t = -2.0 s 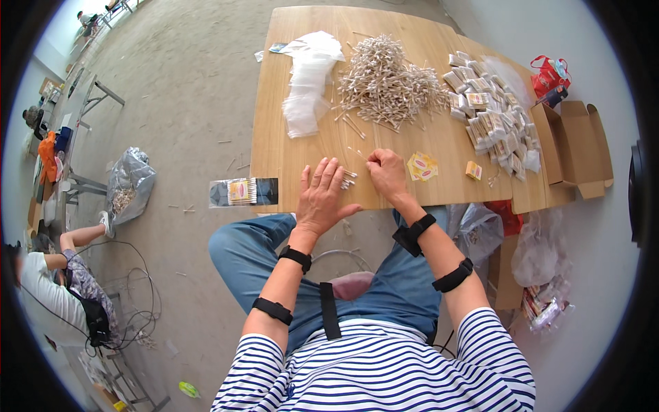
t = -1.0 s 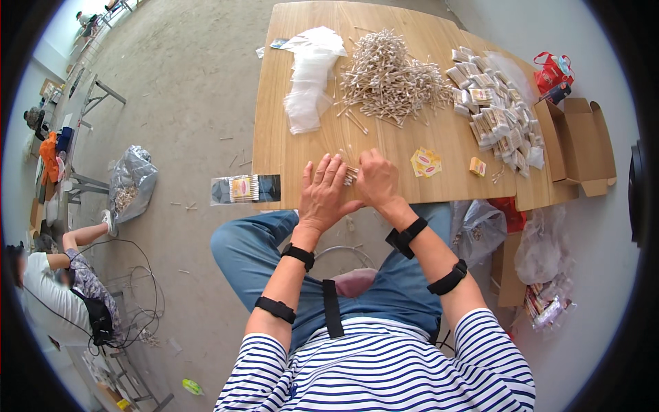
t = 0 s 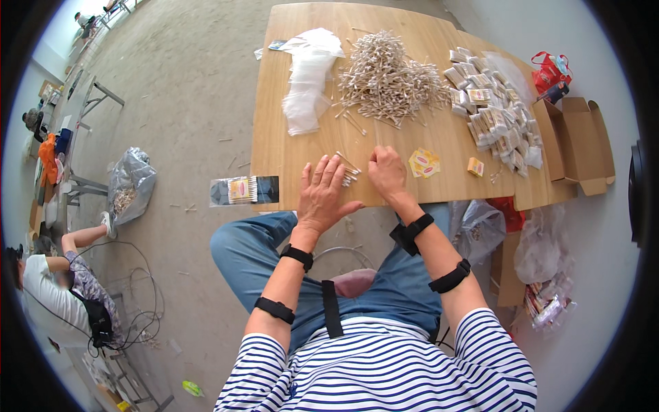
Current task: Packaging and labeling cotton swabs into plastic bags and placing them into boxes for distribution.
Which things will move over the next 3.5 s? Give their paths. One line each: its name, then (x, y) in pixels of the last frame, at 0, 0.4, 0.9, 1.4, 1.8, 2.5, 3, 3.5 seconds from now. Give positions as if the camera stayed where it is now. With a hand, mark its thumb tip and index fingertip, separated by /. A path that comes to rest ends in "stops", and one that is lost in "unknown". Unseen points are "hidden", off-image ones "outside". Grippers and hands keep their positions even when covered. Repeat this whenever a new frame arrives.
pair of cotton swabs: (355, 124) (355, 124) (346, 139) (342, 155) (342, 155) (342, 155) (342, 155) (345, 161)
single cotton swab: hidden hidden hidden (332, 103) (341, 118) (359, 146) (353, 146) hidden
right hand: (371, 160)/(372, 159) (359, 163)/(359, 161) (362, 137)/(364, 133) (342, 116)/(346, 112) (341, 107)/(347, 105) (374, 150)/(377, 147) (365, 149)/(365, 147) (358, 148)/(362, 143)

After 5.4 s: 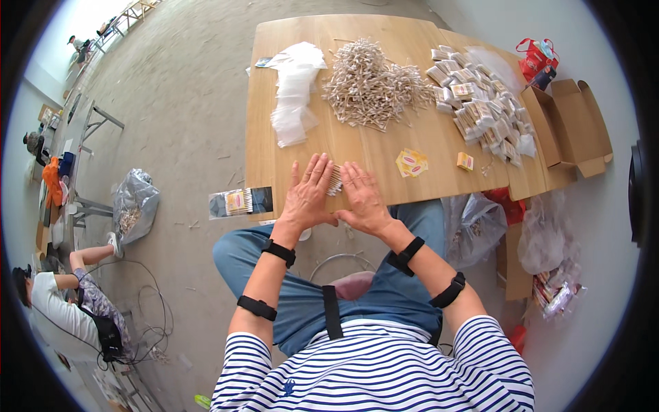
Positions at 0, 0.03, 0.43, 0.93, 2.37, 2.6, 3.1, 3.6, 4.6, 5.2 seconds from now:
left hand: (337, 223)/(331, 163) (337, 223)/(330, 164) (337, 222)/(328, 169) (392, 300)/(401, 277) (432, 335)/(435, 329) (443, 331)/(447, 323) (430, 339)/(440, 337) (442, 338)/(449, 331) (390, 246)/(386, 243) outside/(337, 403)
right hand: (339, 213)/(344, 168) (339, 213)/(344, 168) (348, 219)/(353, 179) (434, 323)/(440, 320) (434, 329)/(436, 318) (430, 326)/(435, 313) (431, 338)/(431, 329) (434, 318)/(442, 308) (461, 273)/(461, 255) unknown

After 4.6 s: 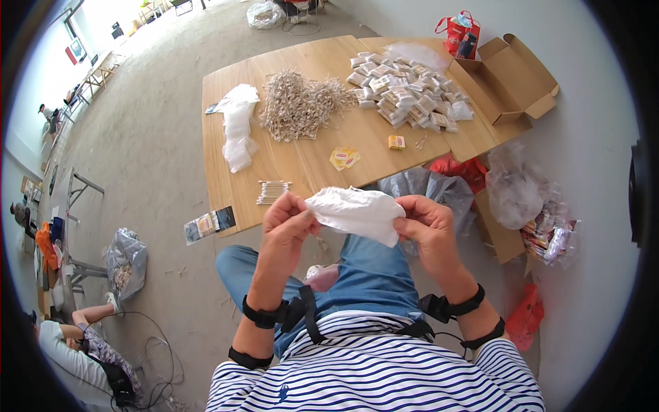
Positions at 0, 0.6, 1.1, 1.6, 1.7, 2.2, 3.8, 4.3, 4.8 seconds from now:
white paper tissue: (355, 214) hidden hidden hidden hidden (429, 320) hidden hidden hidden
left hand: (314, 214)/(312, 213) (198, 235)/(199, 236) (202, 328)/(210, 343) (224, 387)/(244, 407) outside (310, 372)/(324, 380) (203, 406)/outside outside unknown
right hand: (393, 223)/(387, 207) (526, 212)/(509, 186) (567, 281)/(563, 334) unknown

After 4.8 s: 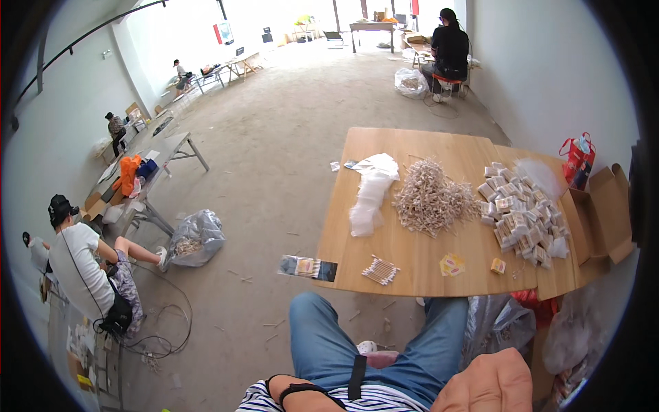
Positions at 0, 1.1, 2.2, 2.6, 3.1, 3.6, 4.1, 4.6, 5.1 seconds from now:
white paper tissue: hidden hidden hidden hidden hidden (472, 327) (460, 397) (462, 381) outside

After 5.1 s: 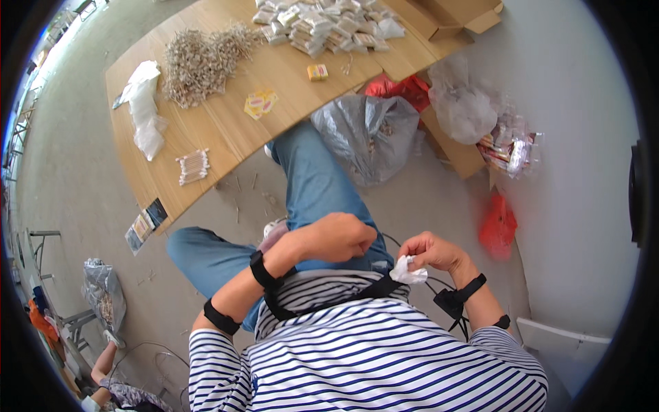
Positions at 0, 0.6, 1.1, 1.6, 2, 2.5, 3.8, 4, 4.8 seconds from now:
row of aligned cotton swabs: (193, 167) (193, 167) (193, 167) (193, 167) (193, 167) (196, 173) (189, 178) (187, 180) (183, 180)
white paper tissue: (408, 271) (335, 67) (327, 62) stops
left hand: (360, 252)/(359, 247) (262, 225)/(259, 221) (262, 226)/(258, 221) (209, 213)/(188, 196) (218, 207)/(177, 172) (223, 197)/(191, 164) (211, 211)/(184, 188) (211, 214)/(195, 198) (212, 209)/(195, 193)
right hand: (407, 269)/(398, 262) (341, 68)/(341, 60) (344, 65)/(339, 55) (274, 137)/(271, 111) (225, 202)/(209, 147) (227, 192)/(198, 158) (219, 186)/(193, 164) (217, 184)/(191, 163) unknown

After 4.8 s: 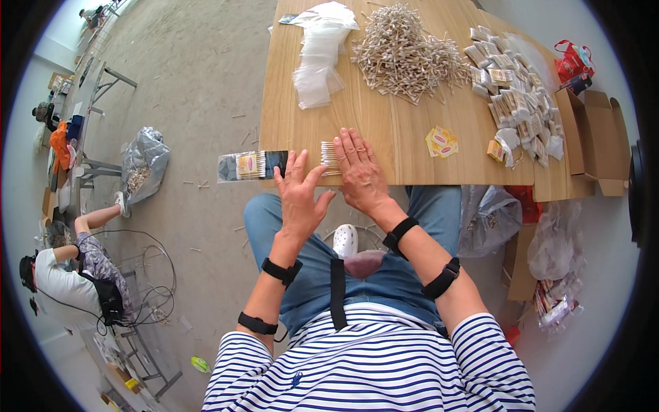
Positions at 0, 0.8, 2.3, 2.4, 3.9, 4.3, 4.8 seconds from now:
small bunch of cotton swabs: hidden hidden hidden hidden (330, 142) (379, 121) (378, 120)
left hand: (330, 195)/(324, 170) (335, 193)/(327, 165) (340, 192)/(325, 160) (340, 194)/(325, 161) (319, 142)/(319, 143) (356, 118)/(354, 116) (322, 144)/(325, 127)

